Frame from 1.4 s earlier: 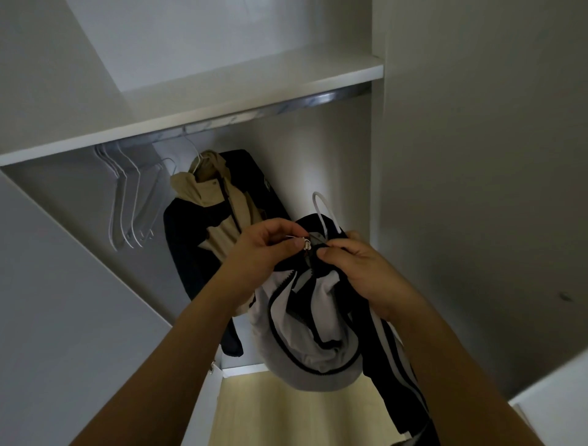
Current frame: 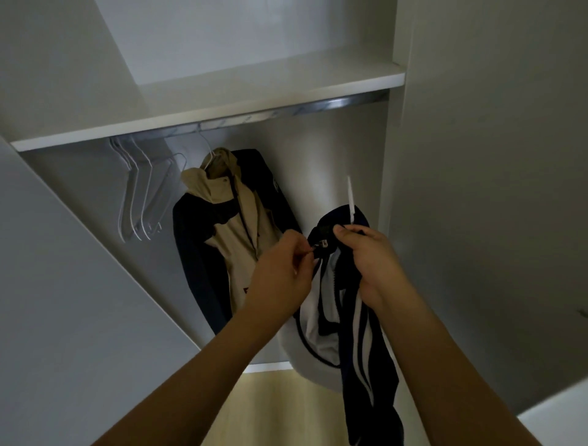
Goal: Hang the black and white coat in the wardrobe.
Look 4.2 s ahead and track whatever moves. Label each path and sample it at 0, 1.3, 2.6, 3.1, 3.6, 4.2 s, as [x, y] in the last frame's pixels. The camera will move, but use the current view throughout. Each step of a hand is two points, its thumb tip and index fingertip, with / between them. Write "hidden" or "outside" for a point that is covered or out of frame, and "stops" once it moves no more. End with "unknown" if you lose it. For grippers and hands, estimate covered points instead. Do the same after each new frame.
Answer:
black and white coat: [342, 317] [351, 293] [329, 310] [334, 304] [335, 318] [340, 298]
white hanger: [352, 207] [352, 182] [340, 230] [339, 229] [342, 229] [349, 210]
left hand: [310, 253]/[309, 254] [313, 294]/[316, 289] [297, 223]/[305, 234] [302, 223]/[311, 234] [304, 221]/[313, 233] [330, 260]/[323, 258]
right hand: [329, 228]/[328, 232] [338, 200]/[338, 209] [319, 252]/[320, 256] [327, 253]/[326, 253] [335, 252]/[331, 258] [326, 245]/[329, 250]

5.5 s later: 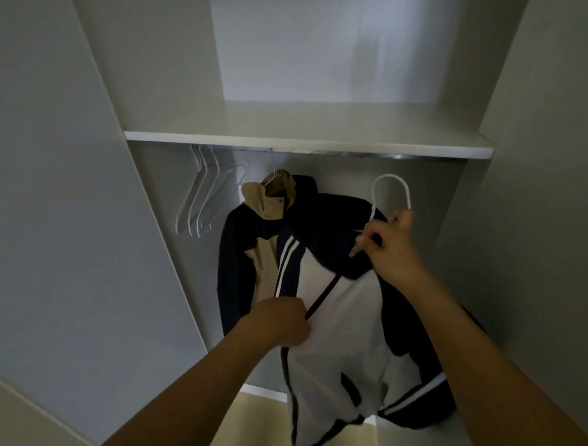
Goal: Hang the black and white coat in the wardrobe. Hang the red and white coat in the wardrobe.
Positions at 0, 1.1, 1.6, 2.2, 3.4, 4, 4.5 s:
black and white coat: [347, 317] [331, 318] [306, 249] [310, 222] [262, 328] stops
white hanger: [374, 210] [341, 218] [312, 185] [306, 170] hidden hidden hidden
left hand: [308, 319]/[298, 321] [290, 279]/[285, 292] [294, 240]/[298, 248] [303, 220]/[296, 216] outside unknown
right hand: [359, 237]/[364, 242] [336, 208]/[342, 222] [326, 194]/[322, 202] [337, 207]/[344, 198] unknown

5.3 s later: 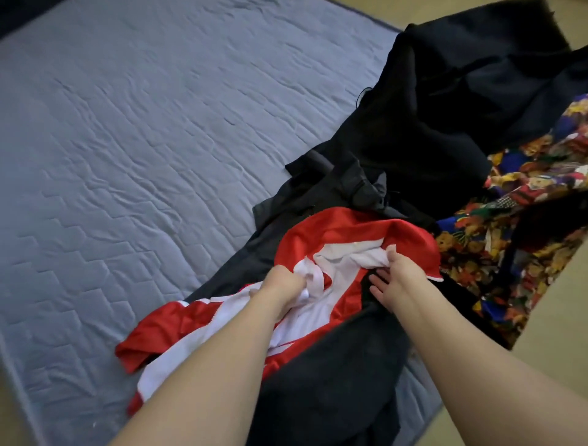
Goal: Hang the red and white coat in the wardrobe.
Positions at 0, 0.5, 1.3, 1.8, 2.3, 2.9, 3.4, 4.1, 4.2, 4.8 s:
red and white coat: [317, 290] [167, 332] hidden hidden hidden hidden hidden hidden hidden hidden
left hand: [304, 275]/[293, 280] outside unknown
right hand: [386, 245]/[377, 258] [119, 383]/[58, 379] unknown

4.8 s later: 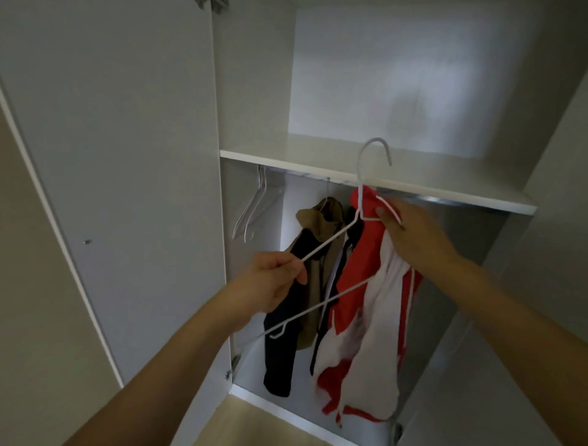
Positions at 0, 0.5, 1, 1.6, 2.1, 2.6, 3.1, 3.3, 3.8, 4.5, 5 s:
red and white coat: [372, 308] [425, 328] [438, 332] [379, 322] [361, 322] [359, 336] [356, 320] [359, 336] [359, 347] [361, 354] [364, 349]
white hanger: [340, 253] [377, 244] [411, 212] [395, 239] [375, 177] [385, 181] [392, 208] [376, 216] [392, 220] [420, 231] [413, 213]
left hand: [300, 261]/[306, 281] [338, 306]/[344, 299] [384, 340]/[385, 323] [316, 205]/[319, 222] [337, 195]/[346, 202] [325, 226]/[326, 230] [324, 291]/[330, 295] [353, 302]/[359, 304] [325, 313]/[331, 299] [362, 312]/[396, 324] [362, 366]/[360, 337]
right hand: [376, 207]/[372, 206] [396, 202]/[397, 217] [446, 171]/[430, 187] [396, 228]/[404, 243] [353, 214]/[354, 226] [362, 232]/[361, 224] [348, 233]/[357, 234] [323, 271]/[364, 222] [370, 241]/[391, 213] [375, 238]/[373, 246] [385, 239]/[387, 228]

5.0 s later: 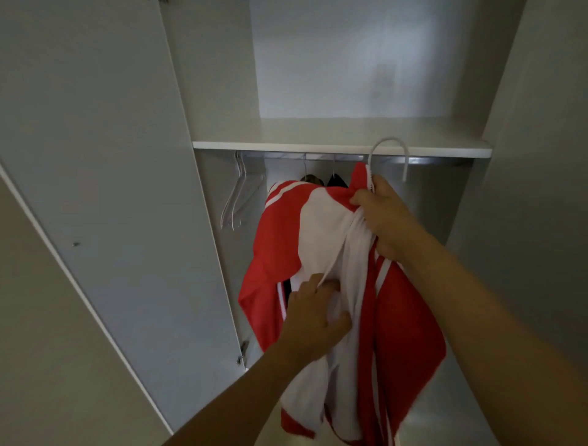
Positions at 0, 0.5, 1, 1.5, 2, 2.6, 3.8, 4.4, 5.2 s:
red and white coat: [345, 294] [368, 285] [358, 330] [346, 333] [364, 334] [343, 361] [341, 364] [339, 371] [358, 380]
white hanger: [370, 166] [429, 156] [398, 213] [384, 224] [406, 241] [360, 258] [379, 278] [362, 288] [393, 279]
left hand: [345, 310]/[343, 288] [330, 320]/[327, 323] [311, 244]/[314, 247] [320, 275]/[327, 253] [262, 275]/[274, 267] [319, 261]/[317, 255] [325, 268]/[324, 287] [340, 285]/[341, 288] [337, 280]/[341, 277]
right hand: [350, 193]/[349, 182] [408, 182]/[423, 165] [374, 247]/[357, 250] [354, 249]/[353, 259] [378, 268]/[367, 260] [323, 298]/[328, 290] [355, 291]/[350, 291] [327, 313]/[330, 297] [374, 288]/[363, 288]

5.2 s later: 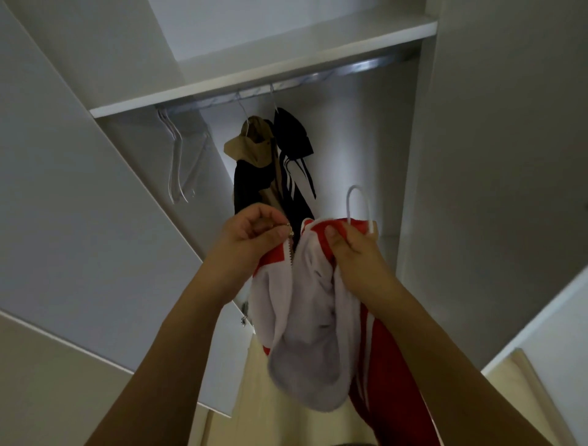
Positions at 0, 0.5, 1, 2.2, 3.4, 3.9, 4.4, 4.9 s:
red and white coat: [331, 322] [343, 322] [345, 322] [354, 325] [339, 328] [348, 310] [353, 291] [358, 280]
white hanger: [349, 207] [354, 206] [355, 217] [374, 199] [352, 241] [404, 202] [380, 157] [362, 148]
left hand: [285, 226]/[287, 222] [296, 215]/[300, 215] [307, 225]/[311, 224] [333, 283]/[328, 282] [281, 227]/[284, 233] [209, 264]/[219, 279] [290, 270]/[289, 287] [321, 250]/[319, 266]
right hand: [330, 223]/[321, 226] [344, 220]/[335, 222] [347, 239]/[339, 260] [345, 224]/[338, 223] [322, 269]/[335, 283] [364, 225]/[362, 228] [347, 194]/[346, 196] [334, 188]/[338, 195]

